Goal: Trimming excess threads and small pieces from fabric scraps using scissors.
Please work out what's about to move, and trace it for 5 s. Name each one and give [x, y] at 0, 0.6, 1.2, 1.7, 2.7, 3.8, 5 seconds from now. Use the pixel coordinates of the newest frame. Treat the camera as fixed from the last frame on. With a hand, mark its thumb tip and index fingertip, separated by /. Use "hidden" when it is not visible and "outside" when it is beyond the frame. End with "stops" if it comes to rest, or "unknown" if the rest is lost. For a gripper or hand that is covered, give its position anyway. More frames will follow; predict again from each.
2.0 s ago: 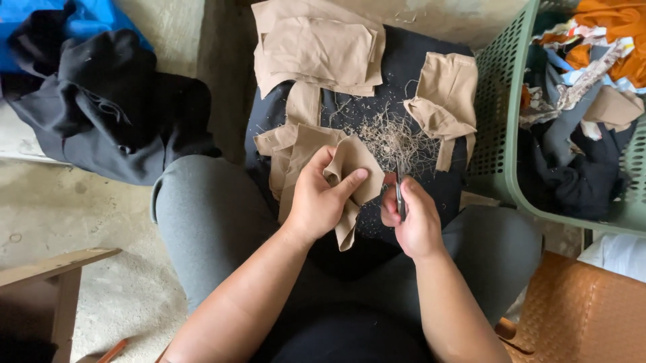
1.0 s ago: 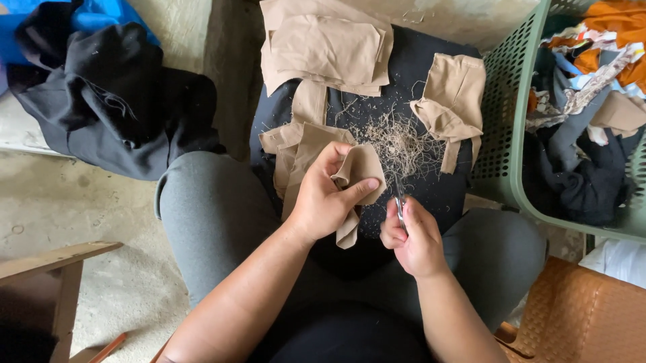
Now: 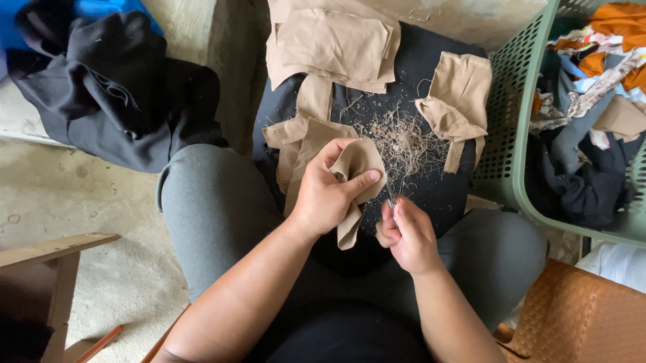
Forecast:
beige fabric scrap: [359, 173] [359, 174] [360, 174] [359, 174] [363, 180] [362, 181] [370, 200]
left hand: [378, 173]/[364, 145] [379, 175]/[364, 145] [377, 174]/[365, 142] [377, 175]/[363, 142] [380, 178]/[369, 146] [382, 179]/[370, 160] [379, 187]/[371, 191]

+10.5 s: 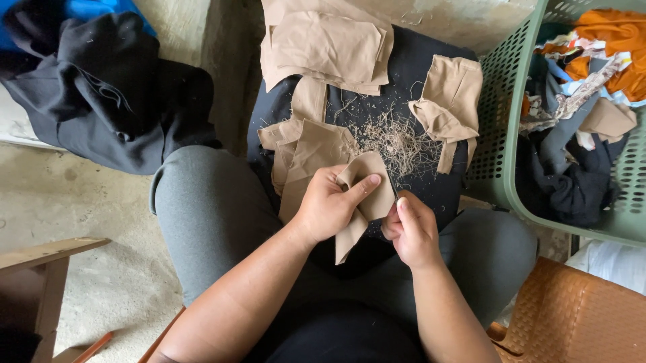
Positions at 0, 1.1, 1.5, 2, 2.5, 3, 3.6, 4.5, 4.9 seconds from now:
beige fabric scrap: [368, 201] [370, 208] [371, 210] stops
left hand: [374, 179]/[367, 193] [381, 185]/[374, 199] [384, 187]/[375, 202] [384, 189]/[375, 203] [384, 191]/[377, 204] [380, 191]/[375, 203] stops

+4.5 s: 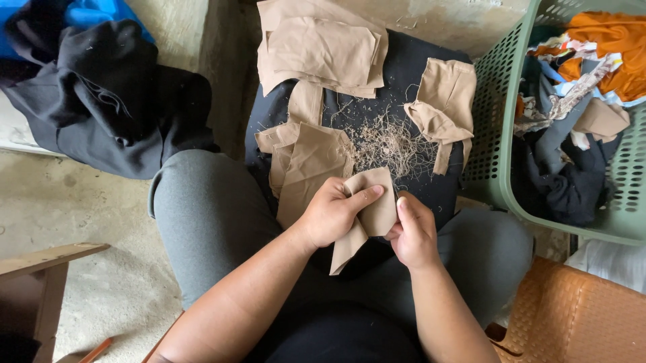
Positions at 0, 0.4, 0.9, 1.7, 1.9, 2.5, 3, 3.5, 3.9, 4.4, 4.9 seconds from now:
beige fabric scrap: [369, 215] [369, 215] [369, 215] [368, 217] [368, 216] [367, 220] [366, 219] [367, 221] [366, 222] [366, 222] [366, 235]
left hand: [374, 193]/[373, 204] [374, 192]/[372, 205] [375, 193]/[373, 206] [377, 193]/[375, 205] [378, 192]/[376, 204] [383, 192]/[378, 207] [380, 190]/[378, 210] [379, 196]/[374, 215] [383, 196]/[376, 216] [382, 195]/[375, 216] [384, 219]/[369, 233]
right hand: [400, 198]/[396, 225] [401, 199]/[397, 224] [403, 199]/[397, 225] [405, 199]/[400, 224] [403, 199]/[399, 225] [404, 197]/[399, 225] [401, 198]/[395, 224] [407, 198]/[399, 226] [407, 196]/[399, 224] [410, 196]/[400, 223] [388, 204]/[390, 197]

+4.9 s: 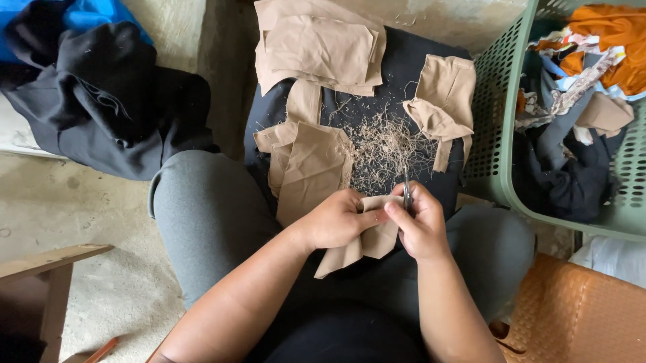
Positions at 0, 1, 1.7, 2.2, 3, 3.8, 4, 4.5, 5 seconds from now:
beige fabric scrap: [365, 234] [380, 190] [377, 190] [370, 186] [367, 186] [336, 158] [335, 158] [341, 164] [341, 162]
small metal thread snips: [407, 191] [454, 178] [428, 186] [429, 185] [436, 175] [382, 193] stops
left hand: [383, 218]/[368, 231] [351, 156]/[351, 160] [393, 192]/[381, 172] [371, 180]/[371, 192] [377, 193]/[365, 202] [365, 173]/[339, 143] [367, 176]/[339, 143] [374, 183]/[347, 152] [372, 181]/[345, 155]
right hand: [388, 202]/[390, 195] [430, 186]/[433, 181] [386, 201]/[410, 198] [386, 196]/[409, 199] [414, 178]/[415, 186] [391, 196]/[373, 210] [392, 196]/[376, 209] [392, 198]/[376, 212] [392, 196]/[376, 216]

